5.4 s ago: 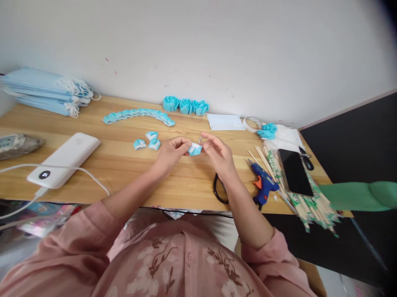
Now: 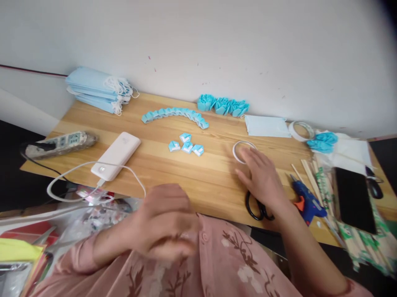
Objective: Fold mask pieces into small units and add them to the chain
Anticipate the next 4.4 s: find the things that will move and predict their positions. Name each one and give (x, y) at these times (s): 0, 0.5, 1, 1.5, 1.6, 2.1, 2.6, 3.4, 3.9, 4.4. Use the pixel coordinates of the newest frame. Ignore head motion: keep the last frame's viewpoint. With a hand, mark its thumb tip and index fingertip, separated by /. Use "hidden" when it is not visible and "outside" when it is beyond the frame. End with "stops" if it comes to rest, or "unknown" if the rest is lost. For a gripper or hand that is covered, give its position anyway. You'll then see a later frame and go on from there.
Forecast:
folded blue mask unit: (174, 146) (174, 146) (174, 146) (174, 146) (176, 145) (214, 175) stops
folded blue mask unit: (187, 147) (187, 147) (187, 147) (187, 147) (188, 145) (224, 181) stops
curved chain of blue folded units: (176, 111) (176, 111) (176, 111) (176, 111) (176, 111) (176, 111) (178, 112) (177, 140) stops
left hand: (198, 249)/(201, 231) (215, 251)/(223, 229) (209, 207)/(214, 200) (174, 137)/(177, 128) (172, 145)/(177, 136) (205, 186)/(217, 162) (176, 118)/(177, 105) (188, 158)/(201, 142) unknown
right hand: (238, 167)/(237, 147) (259, 165)/(259, 148) (253, 174)/(248, 159) (195, 135)/(191, 118) (183, 148)/(178, 133) (226, 161)/(219, 152) (197, 127)/(198, 111) (228, 186)/(213, 164) unknown

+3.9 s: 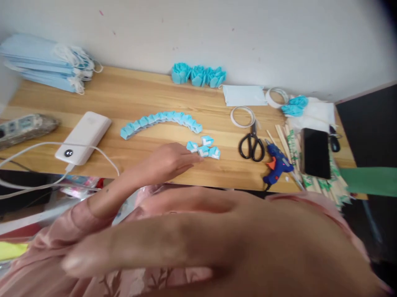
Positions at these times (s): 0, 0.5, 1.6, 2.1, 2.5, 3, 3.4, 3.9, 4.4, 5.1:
folded blue mask unit: (214, 153) (214, 153) (218, 145) (218, 148) (218, 148) (218, 148) (218, 148) (218, 148) (218, 150) (210, 124)
folded blue mask unit: (207, 141) (207, 141) (211, 141) (211, 140) (210, 142) (206, 133) (203, 120) (202, 117) (177, 149) (176, 150)
folded blue mask unit: (203, 151) (203, 151) (212, 148) stops

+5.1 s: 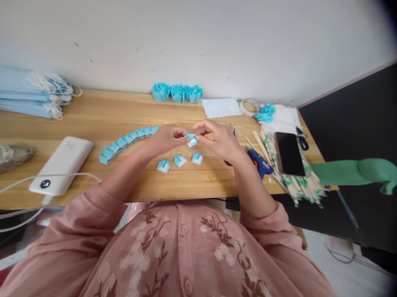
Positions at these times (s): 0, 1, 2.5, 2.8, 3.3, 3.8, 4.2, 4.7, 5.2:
folded blue mask unit: (192, 140) (186, 133) (183, 130) (182, 130) (183, 128) (183, 126) (194, 136) (195, 138) (194, 135)
right hand: (197, 137)/(193, 131) (190, 131)/(189, 119) (189, 134)/(187, 137) (190, 133)/(187, 137) (196, 130)/(193, 133) (182, 208)/(187, 212) (210, 156)/(212, 136) (203, 140)/(207, 123) (199, 143)/(197, 144)

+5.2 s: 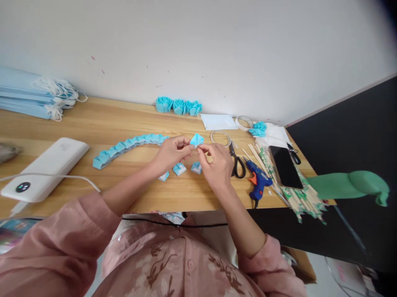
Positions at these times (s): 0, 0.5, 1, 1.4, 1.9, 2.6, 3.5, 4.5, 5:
folded blue mask unit: (197, 140) (197, 143) (196, 143) (197, 142) (197, 143) (199, 145) (201, 159) (196, 140) (194, 142)
left hand: (196, 147)/(190, 151) (195, 150)/(193, 153) (196, 150)/(192, 153) (195, 149)/(192, 153) (196, 150)/(192, 153) (194, 151)/(190, 156) (194, 154)/(190, 159) (172, 145)/(175, 148) (172, 147)/(172, 153)
right hand: (201, 149)/(198, 150) (200, 150)/(197, 152) (201, 151)/(198, 154) (202, 151)/(198, 153) (201, 151)/(197, 154) (196, 230)/(192, 232) (209, 158)/(210, 161) (198, 141)/(201, 150) (198, 143)/(201, 152)

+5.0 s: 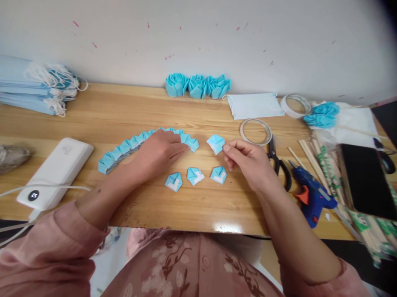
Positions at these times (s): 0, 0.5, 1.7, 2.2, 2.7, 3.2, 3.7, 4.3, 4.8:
folded blue mask unit: (216, 144) (212, 144) (211, 145) (202, 145) stops
right hand: (222, 146)/(225, 157) (220, 146)/(221, 156) (218, 147)/(219, 154) (209, 146)/(215, 156) (208, 145)/(213, 154) stops

